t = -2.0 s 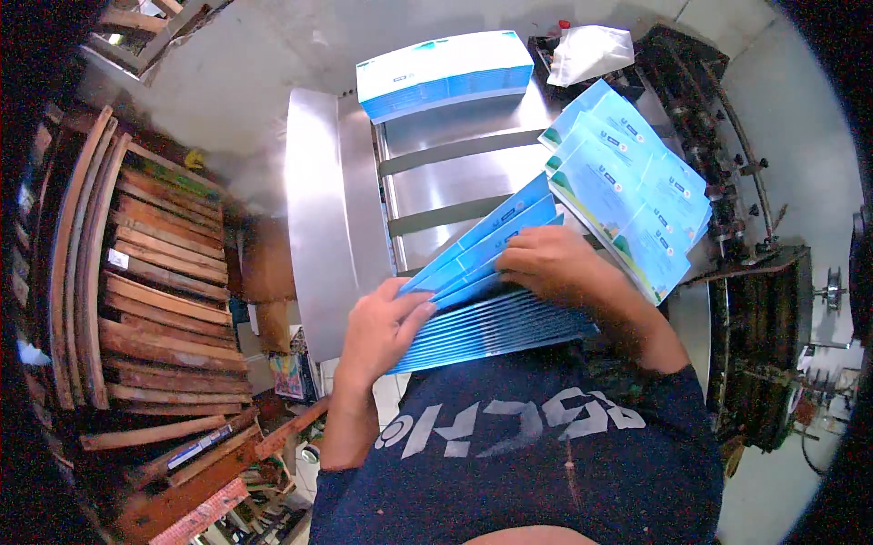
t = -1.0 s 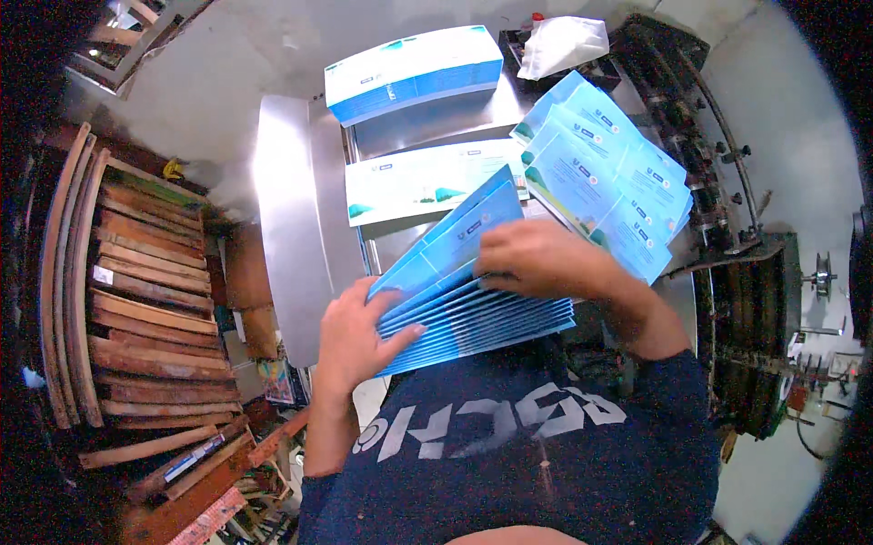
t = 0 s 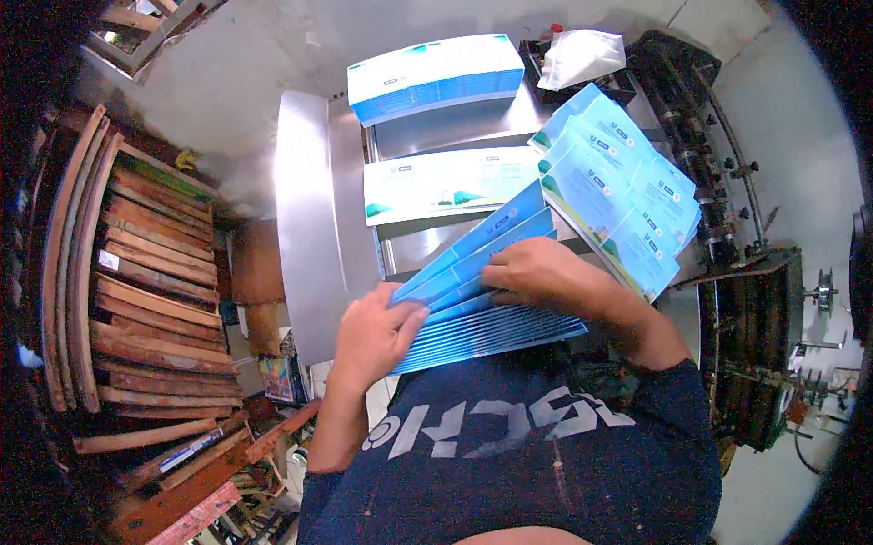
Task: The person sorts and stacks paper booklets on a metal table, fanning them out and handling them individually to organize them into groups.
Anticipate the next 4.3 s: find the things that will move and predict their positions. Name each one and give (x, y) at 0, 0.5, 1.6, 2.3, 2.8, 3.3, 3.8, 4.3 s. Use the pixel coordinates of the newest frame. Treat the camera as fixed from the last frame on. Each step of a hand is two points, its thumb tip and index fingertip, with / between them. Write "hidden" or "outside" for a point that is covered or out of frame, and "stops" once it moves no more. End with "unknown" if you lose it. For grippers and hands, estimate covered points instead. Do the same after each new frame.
blue and green booklet: hidden hidden hidden hidden hidden (494, 270) (455, 152) (455, 152)
left hand: (424, 314)/(420, 309) (423, 315)/(419, 306) (433, 332)/(417, 308) (424, 320)/(422, 311) (424, 317)/(422, 312) (434, 332)/(420, 311) (438, 332)/(418, 300) (436, 323)/(414, 298)
right hand: (502, 292)/(499, 284) (518, 282)/(504, 273) (521, 299)/(521, 295) (510, 297)/(505, 292) (496, 300)/(497, 287) (559, 238)/(543, 231) (495, 155)/(485, 126) (515, 297)/(514, 293)

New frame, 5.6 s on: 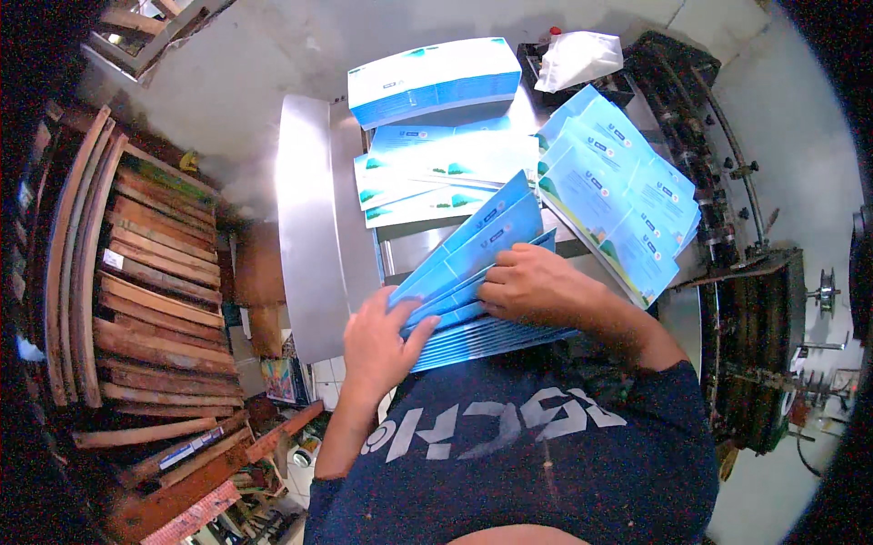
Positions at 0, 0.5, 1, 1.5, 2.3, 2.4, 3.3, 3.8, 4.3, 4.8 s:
bundle of blue booklets: (469, 290) (484, 316) (481, 287) (476, 279) (471, 272) (472, 272) (469, 270) (472, 270) (480, 270) (487, 286)
blue and green booklet: hidden (471, 248) (433, 165) stops
blue and green booklet: hidden hidden hidden hidden hidden hidden hidden hidden (513, 81) (422, 153)
left hand: (433, 322)/(416, 302) (437, 329)/(413, 301) (447, 334)/(414, 296) (443, 325)/(410, 291) (442, 320)/(408, 283) (440, 315)/(408, 281) (438, 313)/(409, 282) (437, 311)/(410, 281) (434, 297)/(412, 273) (438, 323)/(422, 294)
right hand: (495, 306)/(501, 297) (547, 183)/(538, 178) (453, 153)/(440, 128) (529, 306)/(524, 299) (516, 309)/(499, 300) (518, 311)/(500, 301) (497, 318)/(501, 305) (503, 312)/(510, 298) (618, 82)/(608, 69) (445, 129)/(440, 112)

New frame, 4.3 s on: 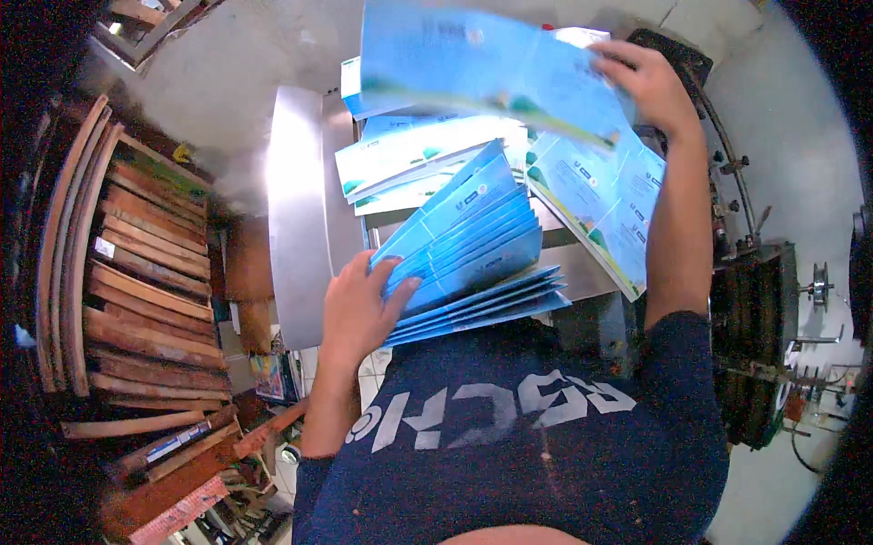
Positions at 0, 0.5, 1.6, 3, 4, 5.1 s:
bundle of blue booklets: (461, 256) (468, 270) (450, 264) (449, 290) (462, 287) (488, 277)
blue and green booklet: (491, 71) (407, 144) stops
left hand: (415, 283)/(394, 261) (420, 310)/(404, 281) (373, 310)/(327, 279) (410, 299)/(382, 298) (418, 331)/(385, 288) (379, 279)/(369, 264)
right hand: (593, 67)/(583, 56) (426, 121)/(422, 104) (527, 277)/(549, 222) (419, 290)/(410, 231) (508, 289)/(498, 280) (519, 271)/(536, 239)

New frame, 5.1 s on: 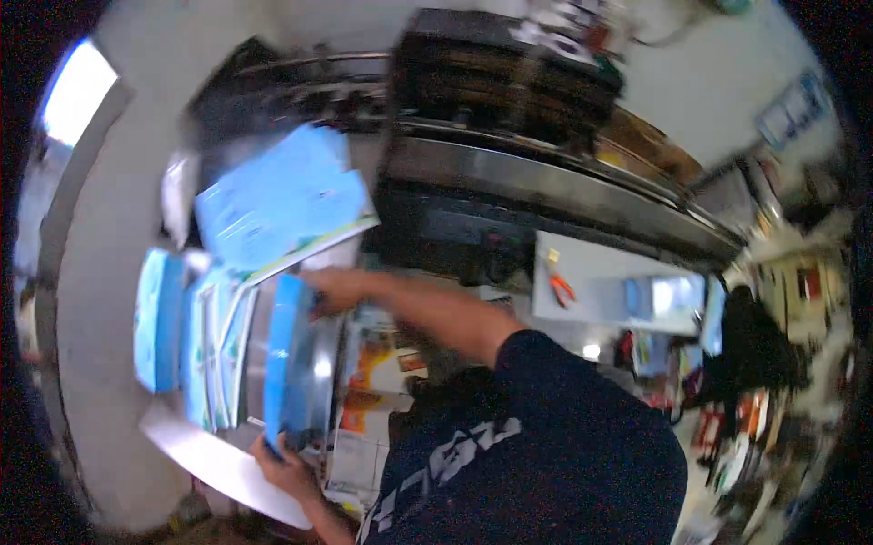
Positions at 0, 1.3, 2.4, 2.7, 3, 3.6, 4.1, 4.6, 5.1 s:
bundle of blue booklets: (286, 361) (617, 305) (590, 290) (599, 260) (599, 260) hidden hidden hidden hidden
bundle of blue booklets: (284, 204) (284, 204) (284, 204) (284, 204) (284, 204) (285, 208) (275, 214) (265, 311) (289, 338)
left hand: (276, 436)/(265, 436) (582, 332)/(565, 329) (487, 376)/(475, 375) (384, 348)/(379, 342) (306, 291)/(313, 288) (287, 253)/(290, 250) (291, 229)/(291, 228) (254, 450)/(251, 431) (257, 477)/(277, 414)
right hand: (310, 324)/(294, 295) (602, 316)/(589, 313) (600, 279)/(601, 273) (502, 243)/(500, 222) (335, 220)/(323, 178) (253, 181)/(279, 152) (274, 211)/(256, 196) (290, 285)/(257, 292) (271, 221)/(272, 230)

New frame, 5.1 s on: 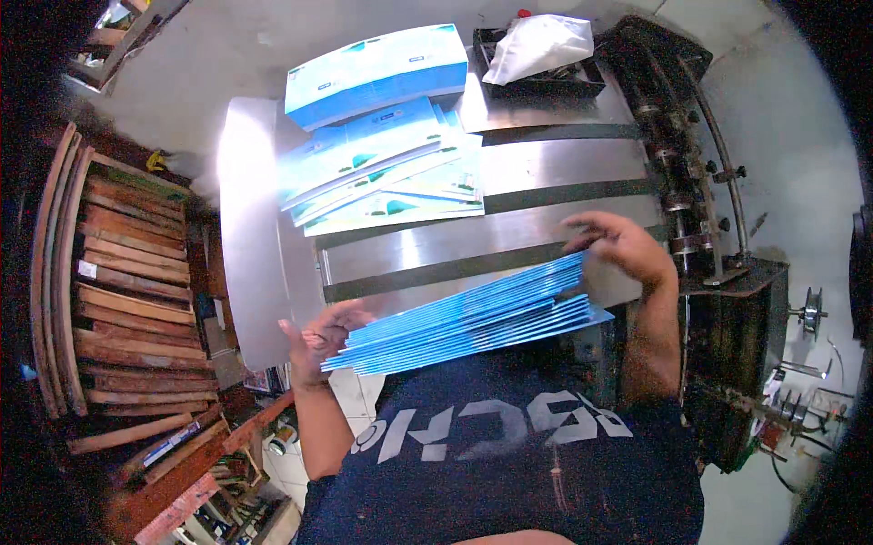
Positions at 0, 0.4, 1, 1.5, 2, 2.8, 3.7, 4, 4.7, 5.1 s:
bundle of blue booklets: (467, 316) (469, 303) (464, 311) (466, 277) (466, 279) (461, 272) (458, 280) (460, 287) (458, 272) (458, 270)
blue and green booklet: hidden hidden hidden hidden hidden hidden hidden (459, 147) (412, 168) (412, 168)
left hand: (277, 318)/(359, 300) (304, 322)/(357, 283) (395, 325)/(380, 280) unknown
right hand: (590, 249)/(564, 217) (622, 280)/(570, 228) (542, 280)/(539, 232) (515, 314)/(512, 297) (511, 327)/(510, 317) (503, 328)/(501, 319) (542, 309)/(542, 302) (555, 107)/(543, 86) (502, 317)/(499, 306) (500, 323)/(510, 314)

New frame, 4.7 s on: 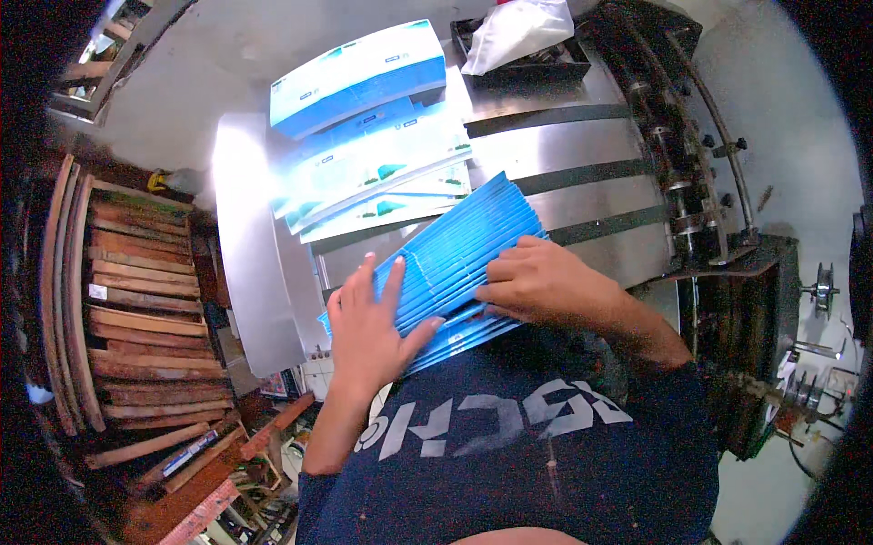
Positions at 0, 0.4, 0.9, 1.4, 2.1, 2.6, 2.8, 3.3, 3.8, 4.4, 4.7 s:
bundle of blue booklets: (447, 268) (448, 266) (447, 266) (447, 277) (448, 279) (444, 271) (444, 273) (444, 271) (443, 272) (439, 274) (426, 284)
blue and green booklet: hidden hidden hidden (465, 91) (388, 134) stops
left hand: (436, 323)/(396, 263) (437, 330)/(397, 262) (437, 328)/(396, 262) (446, 340)/(395, 265) (441, 335)/(396, 264) unknown
right hand: (495, 311)/(492, 300) (494, 317)/(504, 307) (488, 307)/(489, 297) (605, 82)/(594, 62) (487, 266)/(483, 254) (488, 287)/(494, 278) (488, 290)/(497, 277) (488, 304)/(486, 293) (490, 299)/(486, 290) (474, 305)/(484, 289) (483, 298)/(490, 286)

